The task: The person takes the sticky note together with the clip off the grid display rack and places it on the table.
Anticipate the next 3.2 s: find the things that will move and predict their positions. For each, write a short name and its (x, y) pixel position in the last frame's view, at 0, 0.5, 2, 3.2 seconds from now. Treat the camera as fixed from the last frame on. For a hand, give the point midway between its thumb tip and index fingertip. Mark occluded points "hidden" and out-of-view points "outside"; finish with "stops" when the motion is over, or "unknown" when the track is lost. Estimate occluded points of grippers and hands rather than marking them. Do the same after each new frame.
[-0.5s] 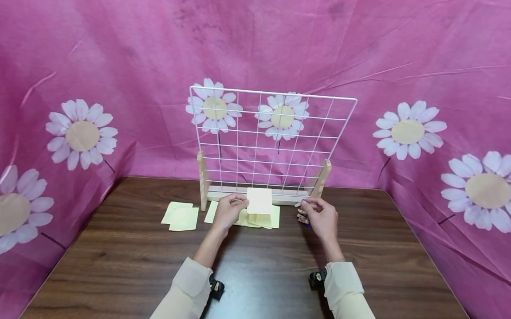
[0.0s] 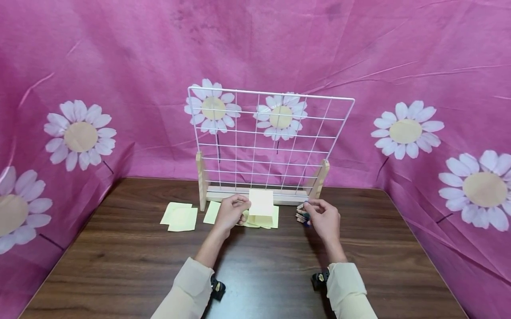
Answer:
pale yellow sticky note: (261, 202) (263, 204) (273, 210) (274, 215)
left hand: (255, 205) (258, 206) (267, 212) (268, 214)
right hand: (312, 205) (315, 207) (316, 212) (315, 215)

